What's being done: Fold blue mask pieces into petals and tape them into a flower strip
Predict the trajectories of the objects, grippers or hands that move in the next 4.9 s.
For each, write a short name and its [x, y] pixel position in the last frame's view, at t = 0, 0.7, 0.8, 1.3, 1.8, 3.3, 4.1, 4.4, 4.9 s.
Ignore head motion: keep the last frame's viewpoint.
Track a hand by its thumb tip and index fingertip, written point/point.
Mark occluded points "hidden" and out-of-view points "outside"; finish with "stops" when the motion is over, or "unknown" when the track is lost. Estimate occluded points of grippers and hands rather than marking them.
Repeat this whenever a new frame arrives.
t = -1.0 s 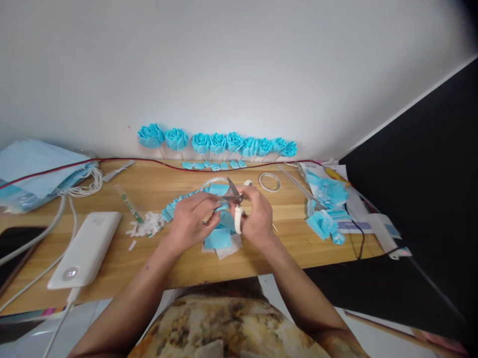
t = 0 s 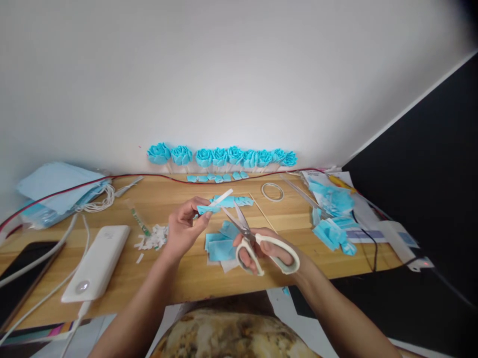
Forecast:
white-handled scissors: [254, 239] [259, 235] [260, 235] [260, 238] [286, 234] [263, 241] [272, 242] stops
thin white tape roll: [221, 198] [224, 206] [224, 206] [225, 206] [220, 197] [227, 208] [229, 209] [228, 209] [233, 214]
folded blue mask petal: [208, 209] [214, 217] [215, 216] [215, 214] [208, 204] [210, 205] [212, 206] [212, 206] [215, 209]
small white tape piece: hidden hidden hidden [238, 199] [255, 206] [249, 222] stops
left hand: [213, 211]/[205, 217] [217, 217]/[213, 222] [217, 217]/[214, 222] [217, 216]/[213, 220] [212, 208]/[206, 213] [215, 209]/[210, 211] [216, 210]/[212, 213] [217, 210]/[212, 212] [221, 214]/[216, 217]
right hand: [263, 243]/[237, 248] [260, 227]/[238, 244] [260, 227]/[238, 245] [256, 237]/[232, 244] [273, 255]/[251, 236] [264, 272]/[265, 256] [298, 236]/[295, 237] [258, 229]/[254, 228] [249, 212]/[241, 207]

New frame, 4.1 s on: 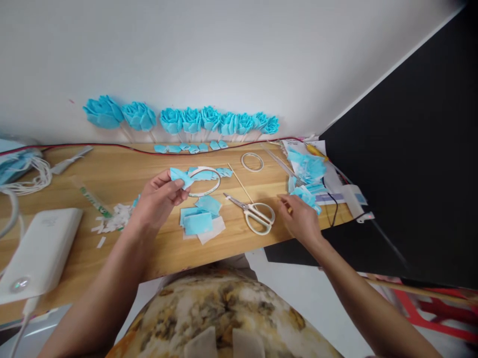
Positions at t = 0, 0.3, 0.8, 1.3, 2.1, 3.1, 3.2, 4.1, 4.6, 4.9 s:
thin white tape roll: [202, 181] [202, 181] [208, 186] [251, 165] stops
folded blue mask petal: [181, 178] [181, 178] [185, 181] [190, 179] [187, 178] [188, 179] [188, 180] [193, 181] stops
small white tape piece: [227, 196] [227, 196] [227, 196] [227, 196] [227, 196] hidden hidden [238, 179] [219, 182] [201, 194]
left hand: [186, 182]/[182, 186] [187, 182]/[182, 186] [191, 186]/[186, 190] [194, 182]/[190, 187] [191, 184]/[186, 186] [192, 185]/[186, 188] [193, 185]/[187, 188] [198, 186]/[192, 192] stops
right hand: [274, 204]/[271, 205] [237, 200]/[233, 199] [226, 183]/[217, 178] [247, 172]/[244, 172] [234, 200]/[227, 192] [230, 195]/[231, 199] [228, 193]/[229, 198] [239, 178]/[239, 182] [222, 181]/[224, 182] [210, 191]/[207, 191]

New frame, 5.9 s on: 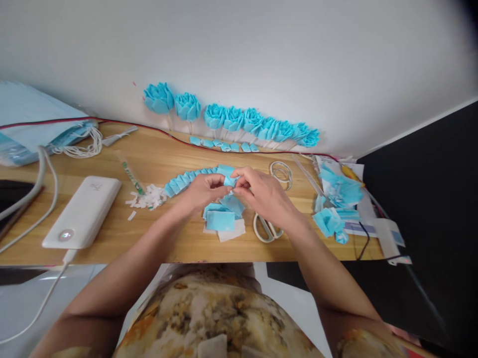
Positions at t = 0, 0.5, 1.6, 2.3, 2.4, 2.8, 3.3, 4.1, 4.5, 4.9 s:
thin white tape roll: [281, 177] [281, 177] [281, 177] [281, 177] [281, 177] [281, 177] [281, 177] [283, 177] [283, 177] [274, 186]
left hand: [233, 190]/[224, 194] [236, 190]/[226, 193] [233, 181]/[221, 187] [234, 178]/[226, 185] [234, 179]/[225, 186] [232, 184]/[227, 191] [233, 181]/[227, 192] [231, 182]/[223, 187] [230, 181]/[224, 189] [247, 182]/[250, 172]
right hand: [238, 188]/[230, 178] [240, 187]/[232, 173] [236, 180]/[235, 186] [238, 182]/[239, 189] [237, 182]/[237, 190] [238, 180]/[236, 188] [239, 180]/[239, 188] [284, 161]/[271, 161] [280, 189]/[276, 187] [286, 197]/[282, 198]

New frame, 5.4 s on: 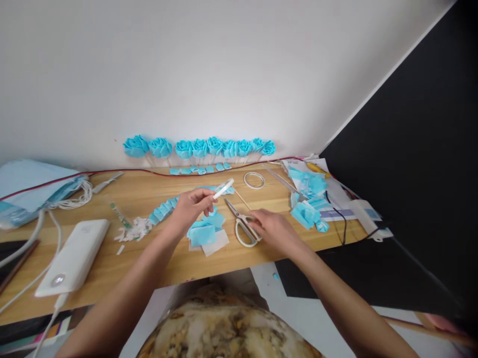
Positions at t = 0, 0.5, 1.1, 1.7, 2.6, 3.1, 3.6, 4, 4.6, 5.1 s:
white-handled scissors: [242, 221] [256, 209] [244, 226] [239, 236] [234, 231] [235, 231] [264, 220] [262, 222] [267, 207] [274, 209]
thin white tape roll: [223, 189] [205, 186] [213, 193] [218, 199] [221, 202] [227, 205] [252, 188] stops
small white tape piece: hidden hidden hidden hidden hidden [217, 214] [256, 200] [253, 202] [230, 204] [223, 201]
left hand: [216, 198]/[216, 201] [200, 188]/[206, 199] [206, 194]/[213, 206] [212, 200]/[218, 209] [219, 211]/[224, 216] [219, 211]/[218, 219] [246, 188]/[248, 192] [250, 202]/[247, 208] [229, 207]/[224, 214] [222, 204]/[221, 207]
right hand: [251, 219]/[248, 214] [253, 217]/[250, 201] [257, 238]/[233, 222] [249, 238]/[227, 237] [240, 230]/[221, 228] [241, 232]/[224, 228] [272, 227]/[258, 213] [269, 227]/[258, 215] [269, 216]/[269, 203] [227, 200]/[225, 202]

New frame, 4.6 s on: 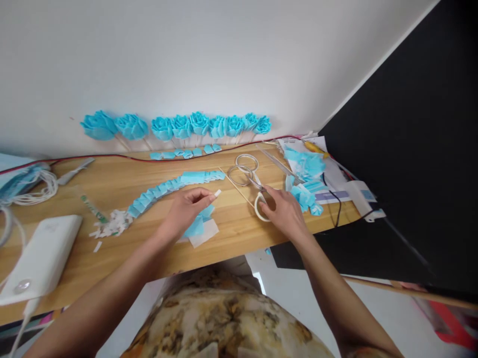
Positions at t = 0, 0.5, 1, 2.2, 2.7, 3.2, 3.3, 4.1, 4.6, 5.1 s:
folded blue mask petal: hidden hidden [194, 200] [179, 183] [177, 181] [180, 181] [180, 180] [177, 184] [182, 185] [182, 187]
small white tape piece: [217, 193] [209, 190] [209, 181] [186, 161] [182, 182] [184, 181] [184, 180] [183, 184] [186, 184] [187, 187]
left hand: [216, 197]/[212, 204] [207, 194]/[207, 197] [178, 180]/[183, 182] [180, 181]/[183, 188] [177, 179]/[178, 192] [179, 181]/[175, 197] [179, 180]/[175, 197] [180, 182]/[179, 188] [186, 185]/[186, 190] [187, 186]/[184, 190]
right hand: [262, 203]/[262, 188] [212, 189]/[211, 192] [214, 182]/[212, 186] [190, 183]/[189, 164] [187, 183]/[188, 185] [189, 180]/[189, 183] [189, 180]/[190, 183] [194, 178]/[191, 185] [189, 187]/[184, 174] [191, 187]/[186, 173]

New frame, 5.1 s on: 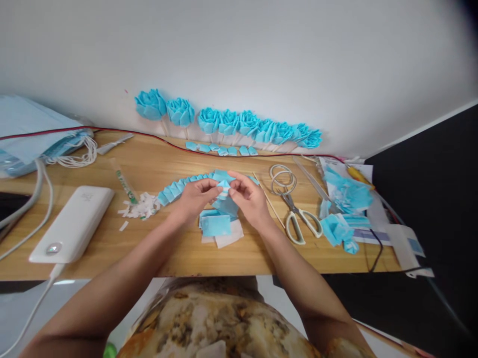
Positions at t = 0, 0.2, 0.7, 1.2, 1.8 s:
folded blue mask petal: [223, 189] [223, 189] [228, 187] [225, 186] [253, 189]
small white tape piece: [223, 196] [222, 196] [227, 194] [224, 193] [254, 193]
small white tape piece: [225, 189] [224, 189] [229, 188] [226, 187] [255, 187]
left hand: [228, 189]/[220, 191] [227, 189]/[220, 192] [227, 189]/[223, 191] [224, 188]/[220, 193] [177, 175]/[177, 165]
right hand: [230, 191]/[226, 174] [235, 185]/[228, 175] [232, 186]/[230, 175] [239, 181]/[232, 174] [259, 181]/[253, 180]

